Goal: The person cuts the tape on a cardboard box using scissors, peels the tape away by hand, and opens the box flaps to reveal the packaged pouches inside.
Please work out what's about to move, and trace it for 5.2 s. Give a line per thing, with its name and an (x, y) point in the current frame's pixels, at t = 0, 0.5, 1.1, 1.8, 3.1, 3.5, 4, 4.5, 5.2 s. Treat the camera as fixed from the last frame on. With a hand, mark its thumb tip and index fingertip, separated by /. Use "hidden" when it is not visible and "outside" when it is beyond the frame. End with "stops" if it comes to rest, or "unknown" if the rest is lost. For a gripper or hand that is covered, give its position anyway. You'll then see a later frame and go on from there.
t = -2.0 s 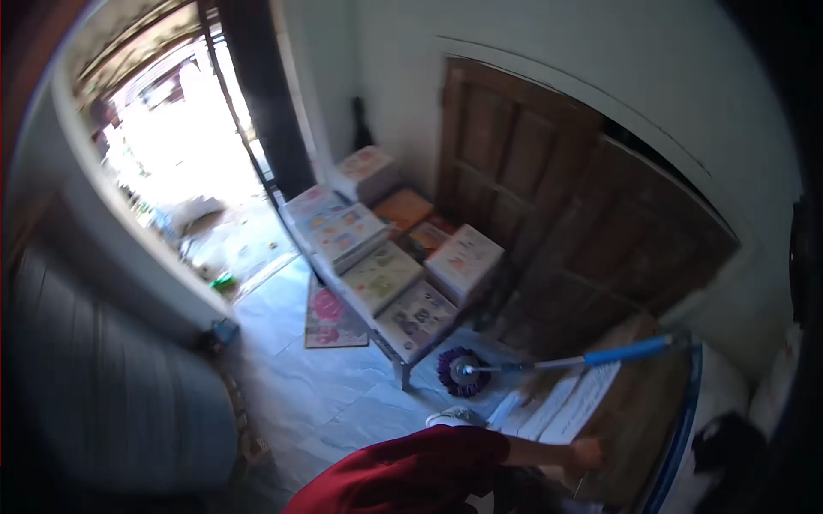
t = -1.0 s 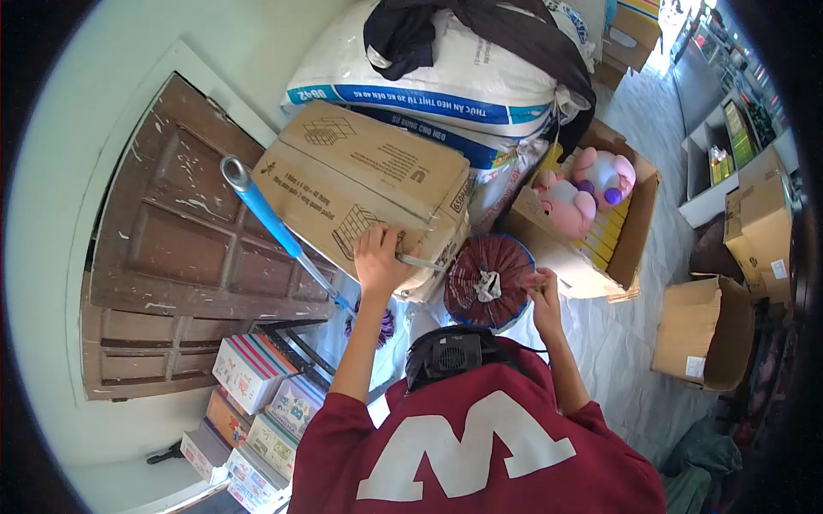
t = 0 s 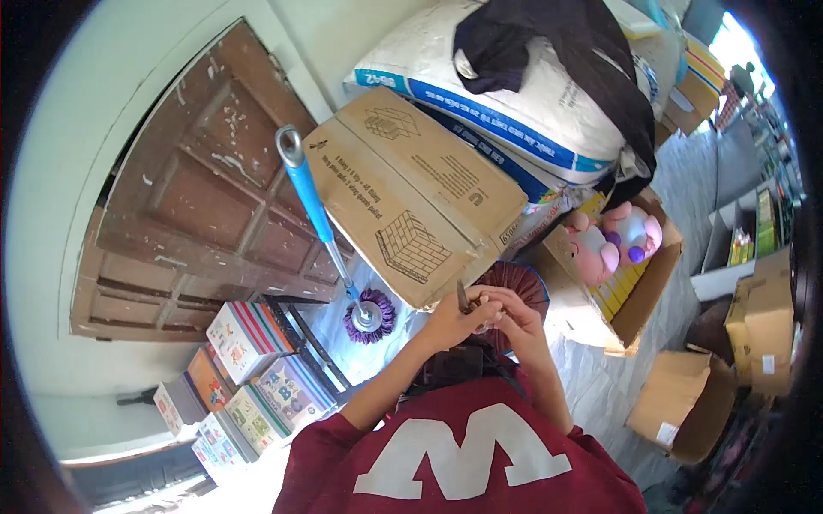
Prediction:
metal scissors: (464, 303) (379, 275) (403, 265) (382, 260) (409, 307) (394, 308) (422, 308) (422, 326) (447, 335)
crumpled wad of clear tape: hidden (398, 251) (428, 256) (398, 259) (438, 304) (420, 306) (448, 300) (454, 305) (465, 312)
left hand: (492, 301)/(497, 298) (414, 253)/(403, 237) (433, 260)/(444, 254) (390, 237)/(411, 250) (424, 284)/(444, 287) (401, 283)/(426, 284) (436, 286)/(454, 276) (454, 312)/(447, 287) (459, 308)/(481, 314)
right hand: (497, 311)/(486, 294) (408, 308)/(407, 286) (447, 287)/(455, 273) (473, 267)/(471, 270) (491, 193)/(487, 197) (470, 219)/(474, 219) (453, 300)/(462, 297) (463, 318)/(457, 292) (480, 329)/(462, 299)

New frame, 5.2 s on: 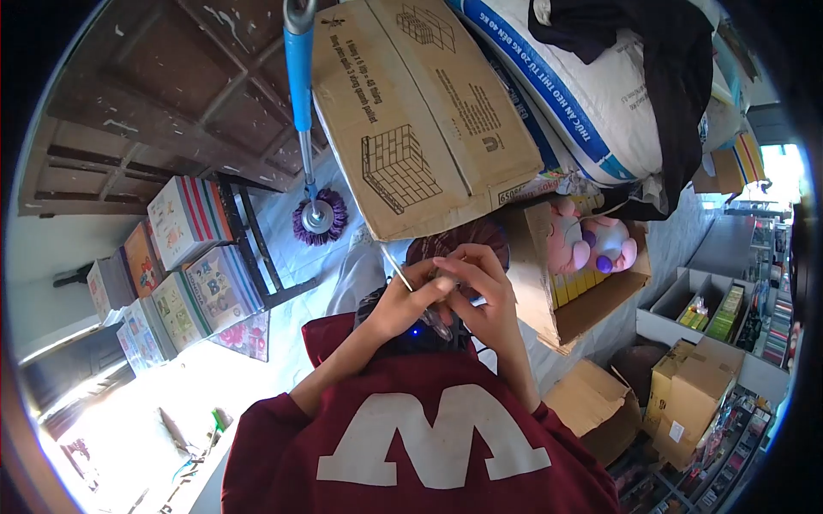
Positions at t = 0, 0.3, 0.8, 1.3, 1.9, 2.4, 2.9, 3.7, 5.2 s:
metal scissors: (414, 293) (446, 282) (439, 191) (470, 211) (491, 252) (492, 246) (487, 241) (486, 234) (476, 210)
crumpled wad of clear tape: (444, 274) (475, 261) (482, 179) (480, 184) (365, 123) stops
left hand: (441, 269)/(458, 280) (473, 264)/(494, 265) (492, 196)/(504, 174) (495, 230)/(490, 182) (381, 118)/(365, 116) stops
right hand: (453, 297)/(446, 258) (484, 304)/(483, 272) (474, 244)/(447, 245) (477, 277)/(467, 254) (489, 279)/(496, 273) (490, 263)/(493, 262) (488, 262)/(488, 259) (485, 252)/(485, 252) (471, 219)/(476, 225)

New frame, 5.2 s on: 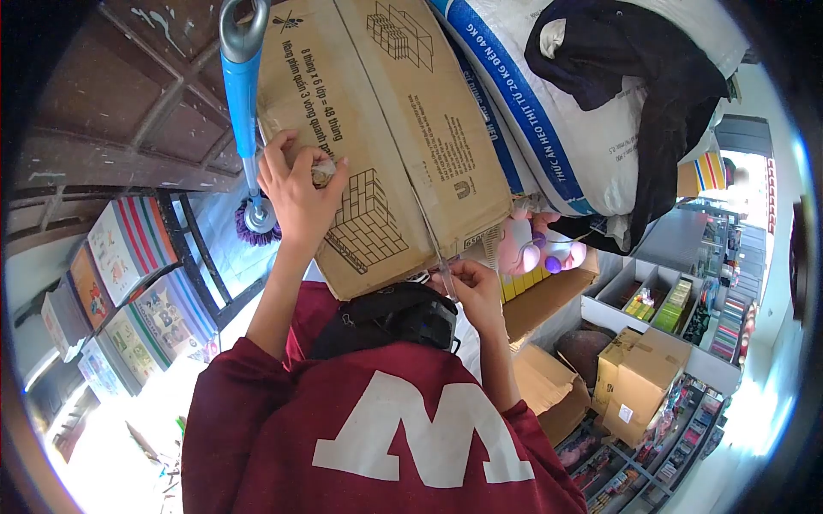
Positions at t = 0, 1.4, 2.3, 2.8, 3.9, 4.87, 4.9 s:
metal scissors: (442, 265) (462, 271) (440, 249) (428, 212) (390, 129) (382, 104) (382, 104)
right hand: (437, 275)/(442, 279) (451, 302)/(457, 292) (437, 266)/(448, 276) (423, 225)/(431, 240) (385, 131)/(399, 155) (379, 103)/(390, 129) (380, 104)/(391, 130)

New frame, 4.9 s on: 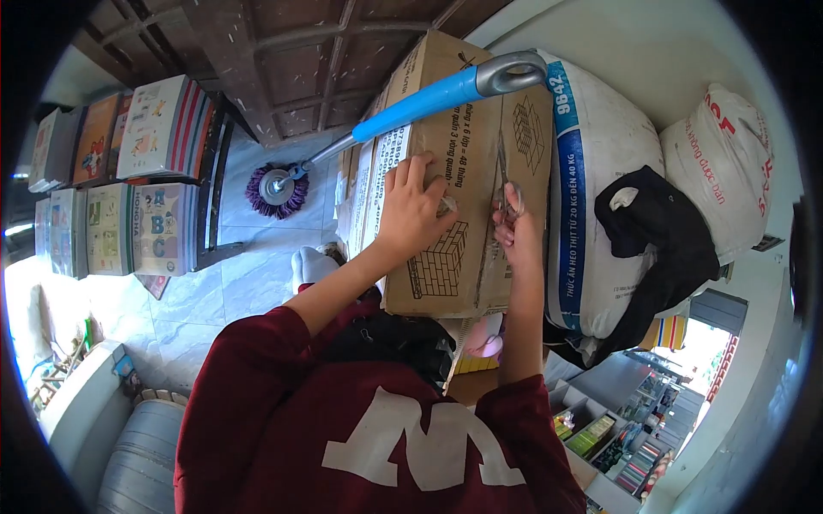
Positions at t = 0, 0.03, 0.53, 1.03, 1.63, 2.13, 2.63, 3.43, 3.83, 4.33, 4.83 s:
metal scissors: (505, 184) (505, 183) (513, 173) (515, 126) (515, 98) (499, 100) (506, 141) (561, 252) (559, 241) stops
crumpled wad of clear tape: (447, 206) (447, 205) (452, 210) (453, 212) (452, 210) (449, 213) (448, 213) (460, 224) (463, 224) stops
strip of clear packing tape: hidden hidden hidden hidden hidden hidden hidden (500, 215) (500, 215) (500, 215) (502, 248)
left hand: (451, 211)/(442, 189) (452, 210)/(442, 188) (454, 212)/(448, 193) (459, 213)/(451, 197) (458, 215)/(450, 197) (451, 213)/(450, 201) (454, 212)/(449, 200) (459, 219)/(477, 213) stops
right hand: (511, 185)/(499, 204) (511, 186)/(499, 205) (513, 177)/(506, 193) (516, 125)/(508, 141) (524, 93)/(508, 101) (509, 97)/(498, 107) (505, 149)/(509, 153) (542, 284)/(553, 272) (498, 269)/(511, 260) (493, 257)/(501, 259) (506, 254)/(500, 256)

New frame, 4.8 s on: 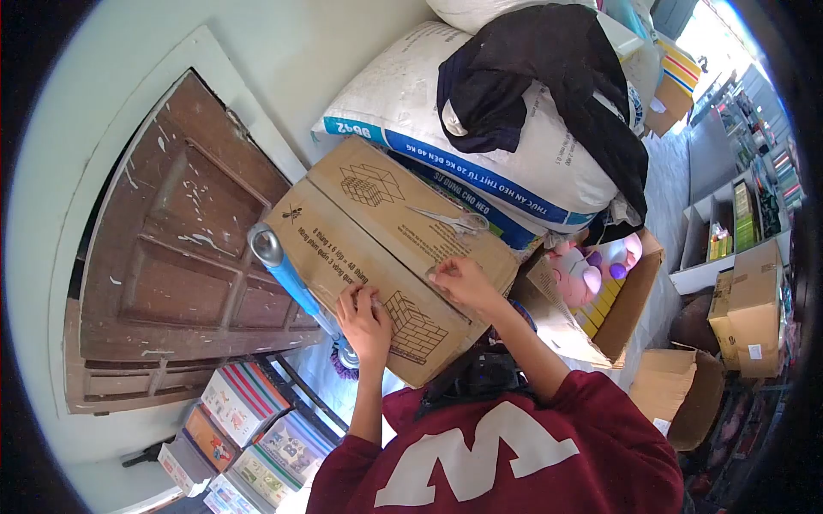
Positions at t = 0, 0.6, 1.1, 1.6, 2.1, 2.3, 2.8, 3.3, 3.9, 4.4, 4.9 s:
crumpled wad of clear tape: (375, 302) hidden hidden hidden hidden hidden hidden hidden (343, 221) (289, 164) (291, 162)
strip of clear packing tape: (430, 275) (429, 267) (429, 259) (436, 257) (417, 247) (414, 246) (419, 258) (405, 275) (380, 252) (301, 176) (302, 174)
left hand: (374, 303)/(373, 293) (378, 308)/(380, 293) (412, 304)/(424, 278) (412, 303)/(421, 278) (413, 304)/(418, 284) (413, 304)/(417, 285) (414, 302)/(416, 285) (412, 297)/(413, 282) (324, 192)/(341, 189) (271, 154)/(277, 147) (266, 148)/(271, 143)
right hand: (432, 278)/(437, 279) (432, 261)/(430, 252) (430, 239)/(429, 235) (441, 250)/(438, 233) (426, 253)/(423, 236) (421, 253)/(420, 238) (420, 246)/(417, 236) (410, 268)/(413, 268) (420, 303)/(420, 298) (436, 303)/(433, 268) (442, 291)/(439, 270)

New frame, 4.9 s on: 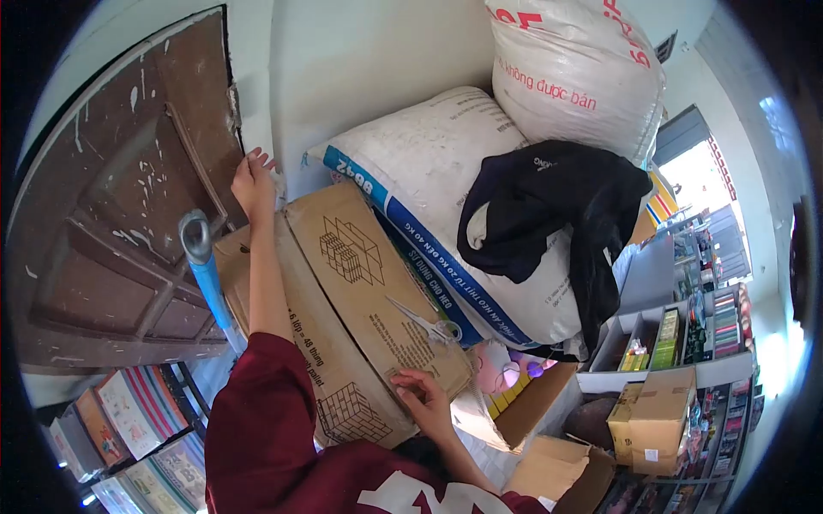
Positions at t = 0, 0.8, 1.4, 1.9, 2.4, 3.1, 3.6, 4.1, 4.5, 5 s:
crumpled wad of clear tape: (274, 184) (253, 207) (241, 192) hidden hidden hidden (517, 414) (494, 439) (476, 460) (444, 492)
strip of clear packing tape: (278, 200) (264, 211) (263, 208) (269, 212) (271, 211) (381, 304) (524, 407) (494, 439) (542, 414) hidden
left hand: (253, 155)/(259, 149) (256, 191)/(263, 196) (243, 183)/(254, 179) (271, 205)/(265, 206) (263, 197)/(260, 196) (382, 207)/(380, 202) (517, 434)/(520, 423) (490, 445)/(495, 421) outside/(460, 489) (446, 505)/(432, 458)
right hand: (400, 394)/(402, 373) (406, 396)/(401, 376) (411, 389)/(403, 373) (413, 385)/(404, 369) (412, 384)/(403, 369) (419, 402)/(404, 379) (515, 422)/(506, 393) (496, 436)/(499, 423) (538, 425)/(529, 426) outside/(447, 494)

